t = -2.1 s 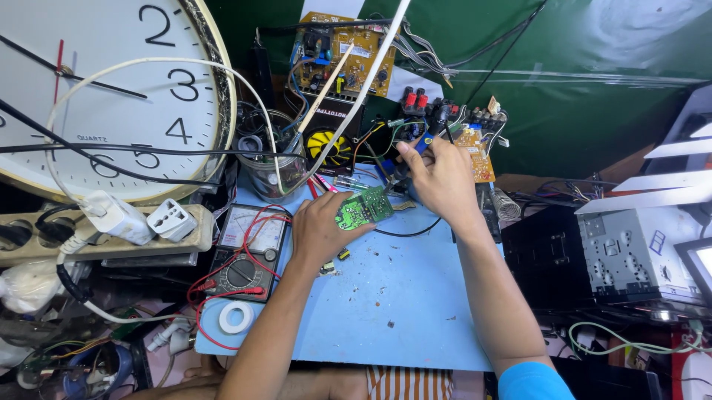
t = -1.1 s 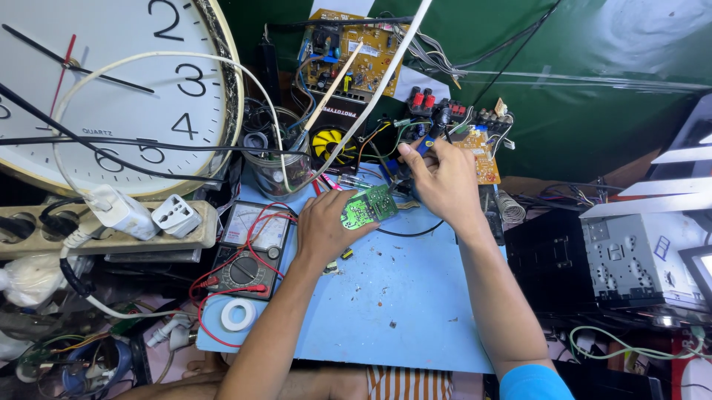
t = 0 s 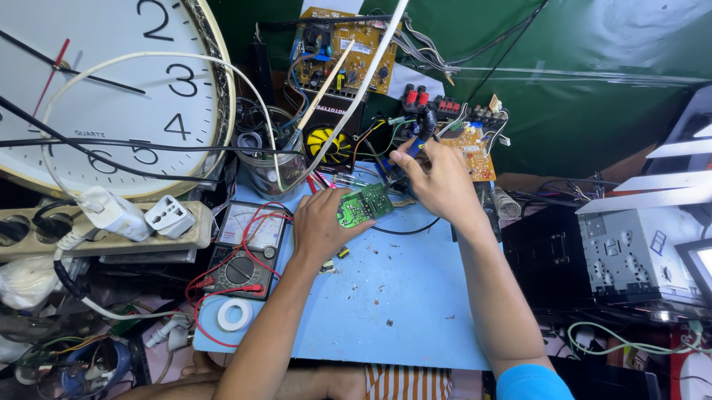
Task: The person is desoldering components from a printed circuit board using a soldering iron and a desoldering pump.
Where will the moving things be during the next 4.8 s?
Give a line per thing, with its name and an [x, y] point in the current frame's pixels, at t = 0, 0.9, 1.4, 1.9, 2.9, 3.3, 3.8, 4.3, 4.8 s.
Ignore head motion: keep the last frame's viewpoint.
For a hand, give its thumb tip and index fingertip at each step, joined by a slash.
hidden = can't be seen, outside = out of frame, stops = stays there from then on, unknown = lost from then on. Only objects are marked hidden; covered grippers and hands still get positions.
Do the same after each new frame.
right hand: [399, 150]/[399, 158] [400, 152]/[399, 155] [395, 150]/[399, 155] [398, 143]/[403, 146] [386, 143]/[391, 176] [387, 143]/[388, 174] [396, 147]/[403, 146] [410, 145]/[410, 145] [407, 149]/[407, 149]

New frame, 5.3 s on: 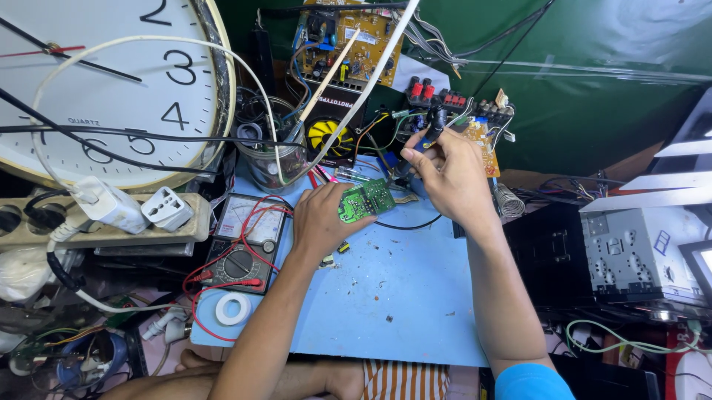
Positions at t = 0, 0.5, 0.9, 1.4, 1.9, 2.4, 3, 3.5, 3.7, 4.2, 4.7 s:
right hand: [410, 149]/[410, 147] [412, 148]/[414, 144] [411, 146]/[413, 144] [404, 163]/[410, 146] [405, 169]/[409, 154] [398, 170]/[403, 157] [396, 172]/[396, 158] [394, 168]/[394, 157] [395, 165]/[395, 158] stops

